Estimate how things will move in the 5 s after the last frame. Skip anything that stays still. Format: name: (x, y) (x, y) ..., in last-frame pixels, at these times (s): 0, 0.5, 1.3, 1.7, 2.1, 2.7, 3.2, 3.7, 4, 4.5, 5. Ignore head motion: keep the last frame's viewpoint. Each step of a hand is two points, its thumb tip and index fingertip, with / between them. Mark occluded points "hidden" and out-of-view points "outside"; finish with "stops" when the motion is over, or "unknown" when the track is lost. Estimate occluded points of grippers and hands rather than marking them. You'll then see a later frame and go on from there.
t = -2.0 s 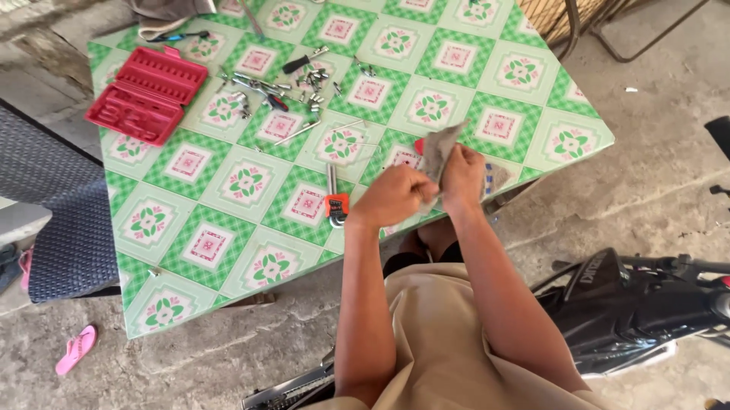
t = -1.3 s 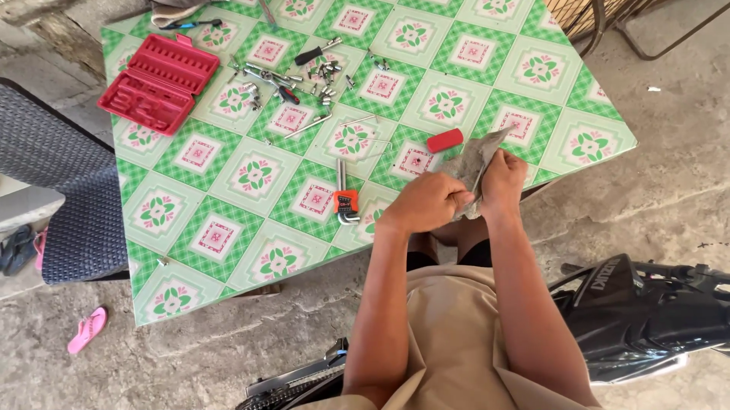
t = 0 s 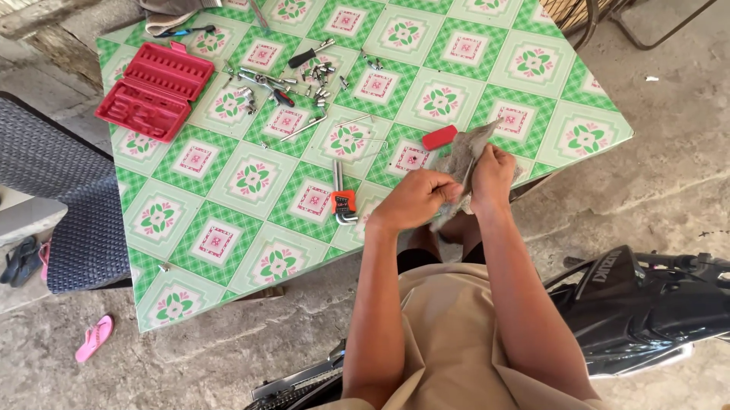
grey cloth rag: (470, 159) (464, 154) (460, 162) (452, 162) (454, 163) (470, 163) (451, 170) (457, 168) (443, 171) (428, 182) (419, 184)
long silver hex key: (467, 178) (466, 168) (465, 153) (461, 152) (461, 157) hidden hidden (460, 184) (443, 153) (414, 152) (382, 151)
left hand: (459, 189)/(451, 194) (450, 182)/(448, 186) (455, 168)/(446, 177) (454, 179)/(446, 184) (456, 185)/(445, 189) (463, 198)/(451, 204) (453, 197)/(446, 202) (453, 201)/(448, 207) (442, 180)/(436, 183) (409, 152)/(413, 144) (378, 144)/(374, 138)
right hand: (483, 143)/(465, 147) (473, 144)/(456, 147) (470, 148)/(454, 152) (469, 154)/(454, 156) (471, 155)/(455, 160) (485, 151)/(466, 157) (471, 159)/(458, 170) (472, 153)/(455, 157) (451, 160)/(436, 165) (433, 176)/(421, 185) (422, 171)/(409, 183)

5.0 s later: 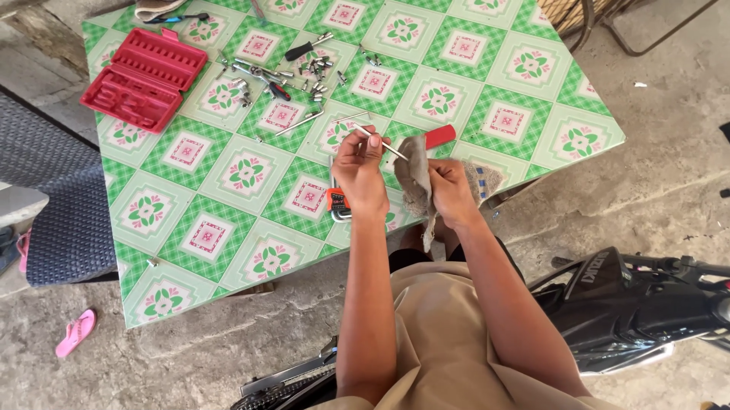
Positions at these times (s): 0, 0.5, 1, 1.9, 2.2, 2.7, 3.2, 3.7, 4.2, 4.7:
grey cloth rag: (419, 178) (469, 185) (428, 171) (427, 174) (432, 210) (427, 183) (419, 187) (413, 181) (432, 177) (423, 175)
long silver hex key: (382, 143) (392, 148) (400, 152) (389, 153) (386, 154) (380, 156) (374, 159) (369, 154) (371, 152) (375, 155)
left hand: (378, 136)/(374, 130) (404, 139)/(401, 134) (386, 150)/(392, 148) (373, 147)/(381, 151) (408, 141)/(403, 144) (354, 143)/(365, 157) (360, 135)/(372, 156) (358, 131)/(375, 157) (353, 130)/(370, 155) (361, 133)/(376, 157)
right hand: (422, 165)/(409, 177) (405, 177)/(408, 183) (433, 169)/(417, 168) (418, 163)/(406, 167) (416, 177)/(420, 185) (421, 180)/(411, 177) (407, 173)/(399, 169) (406, 163)/(402, 163) (436, 146)/(428, 145) (422, 151)/(422, 159)

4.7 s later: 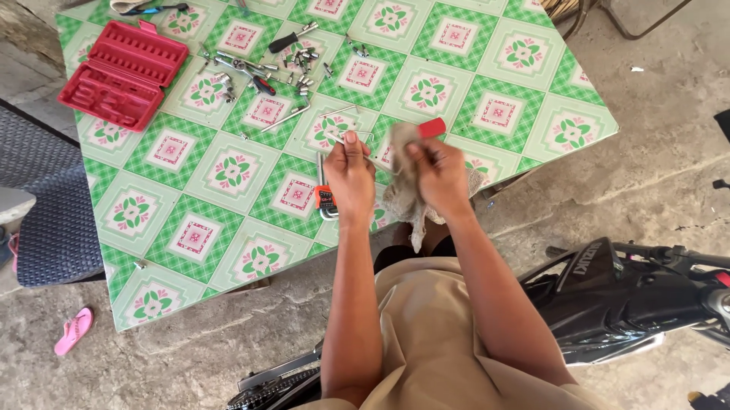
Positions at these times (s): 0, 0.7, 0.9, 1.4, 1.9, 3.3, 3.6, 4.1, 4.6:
grey cloth rag: (406, 180) (471, 123) stops
long silver hex key: (363, 155) (357, 166) (346, 173) (335, 188) (364, 192) (365, 207) (364, 208) (360, 223) (354, 192)
hex key set in orange holder: (325, 197) (325, 197) (325, 197) (325, 197) (325, 197) (331, 194) (331, 194) (330, 191) (329, 157)
left hand: (347, 132)/(363, 157) (337, 142)/(352, 166) (326, 151)/(341, 170) (326, 165)/(339, 184) (357, 217)/(327, 189) (347, 214)/(328, 187) (340, 210)/(327, 186) (327, 202)/(325, 184) (338, 169)/(328, 154)
right hand: (411, 149)/(412, 157) (522, 58)/(537, 45) (451, 109)/(455, 85) (356, 215)/(355, 207) (374, 214)/(375, 208) (380, 227)/(380, 223) (379, 228)/(379, 224) (380, 247)/(379, 243) (380, 215)/(373, 215)

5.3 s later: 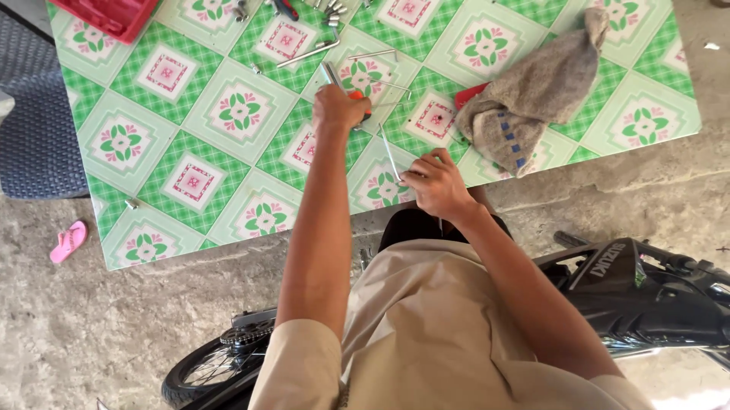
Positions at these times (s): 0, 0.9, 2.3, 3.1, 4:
long silver hex key: (390, 154) (407, 215) (432, 252) (419, 241) (430, 177)
hex key set in orange holder: (354, 102) (359, 144) (376, 168) (366, 164) (418, 184)
left hand: (368, 102)/(345, 105) (350, 116)/(362, 130) (370, 134)/(376, 138) (361, 130)/(368, 136) (451, 176)/(429, 171)
right hand: (411, 183)/(405, 180) (433, 254)/(444, 249) (466, 282)/(475, 280) (461, 283)/(465, 285) (456, 224)/(467, 217)

